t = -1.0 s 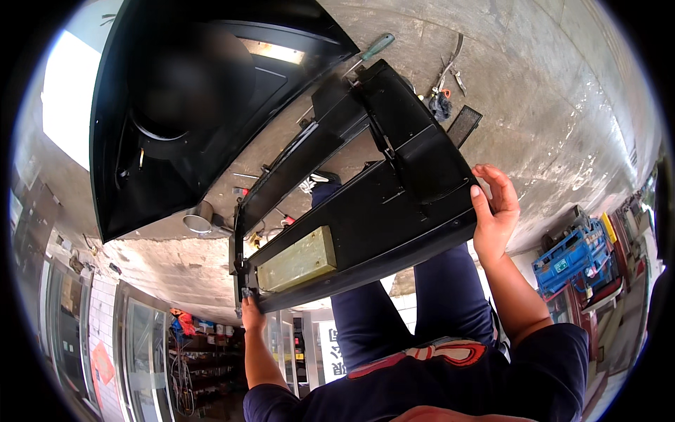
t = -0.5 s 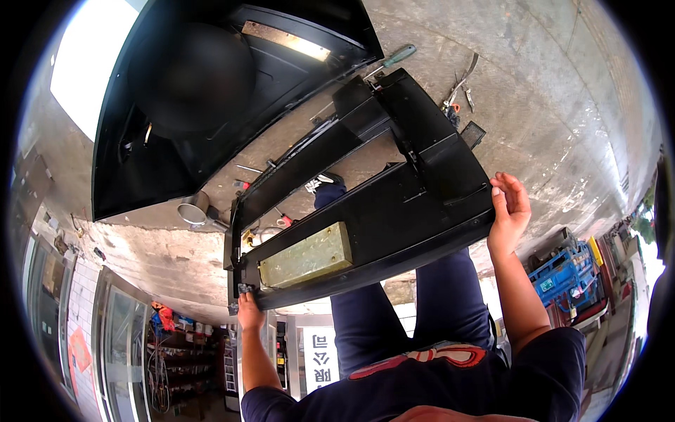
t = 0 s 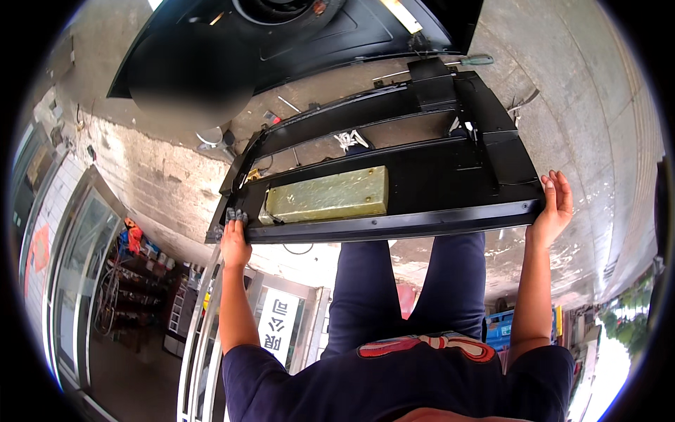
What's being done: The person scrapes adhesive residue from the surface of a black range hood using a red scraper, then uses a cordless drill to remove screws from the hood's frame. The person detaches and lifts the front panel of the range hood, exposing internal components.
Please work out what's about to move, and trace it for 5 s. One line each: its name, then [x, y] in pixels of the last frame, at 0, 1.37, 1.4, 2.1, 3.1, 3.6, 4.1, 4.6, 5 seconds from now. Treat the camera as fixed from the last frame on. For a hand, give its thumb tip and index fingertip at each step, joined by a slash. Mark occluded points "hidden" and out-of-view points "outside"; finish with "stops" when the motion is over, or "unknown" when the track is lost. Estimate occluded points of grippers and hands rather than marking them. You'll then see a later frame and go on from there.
black range hood front panel: [390, 174] [330, 176] [330, 176] [347, 181] [366, 176] [400, 173] [404, 169] [381, 170] [334, 179]
small gray cloth: [234, 218] [216, 212] [216, 212] [215, 211] [216, 217] [212, 221] [210, 222] [212, 222] [210, 217]
left hand: [242, 239]/[242, 225] [231, 227]/[232, 218] [231, 227]/[232, 218] [229, 227]/[231, 217] [225, 240]/[227, 227] [221, 245]/[222, 232] [218, 244]/[219, 232] [222, 244]/[223, 231] [224, 237]/[225, 225]
right hand: [550, 183]/[556, 172] [547, 192]/[552, 184] [547, 192]/[552, 185] [544, 194]/[548, 186] [524, 205]/[522, 193] [528, 204]/[527, 193] [526, 200]/[523, 190] [527, 196]/[524, 186] [530, 196]/[527, 187]

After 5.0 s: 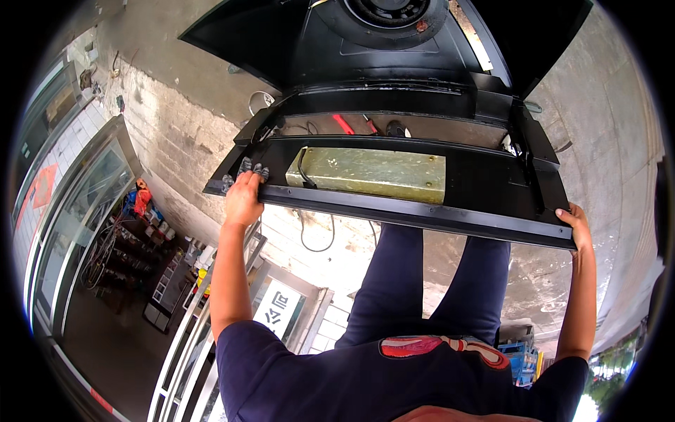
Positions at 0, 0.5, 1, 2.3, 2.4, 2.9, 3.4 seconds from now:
black range hood front panel: [390, 156] [364, 154] [331, 153] [387, 182] [385, 187] [392, 215] [388, 205]
cordless drill with blue wrapping: [235, 69] [235, 69] [235, 69] [235, 69] [233, 55] [239, 62] [225, 62]
small gray cloth: [247, 171] [238, 170] [220, 168] hidden hidden hidden hidden
left hand: [255, 196]/[260, 183] [252, 189]/[256, 177] [250, 178]/[251, 164] [249, 73]/[244, 65] [256, 69]/[249, 60] [264, 61]/[263, 52] [236, 81]/[237, 72]
right hand: [558, 211]/[554, 205] [579, 212]/[590, 196] [526, 206]/[535, 179] [533, 235]/[551, 208] [529, 240]/[548, 215] [535, 254]/[551, 234] [528, 251]/[546, 230]

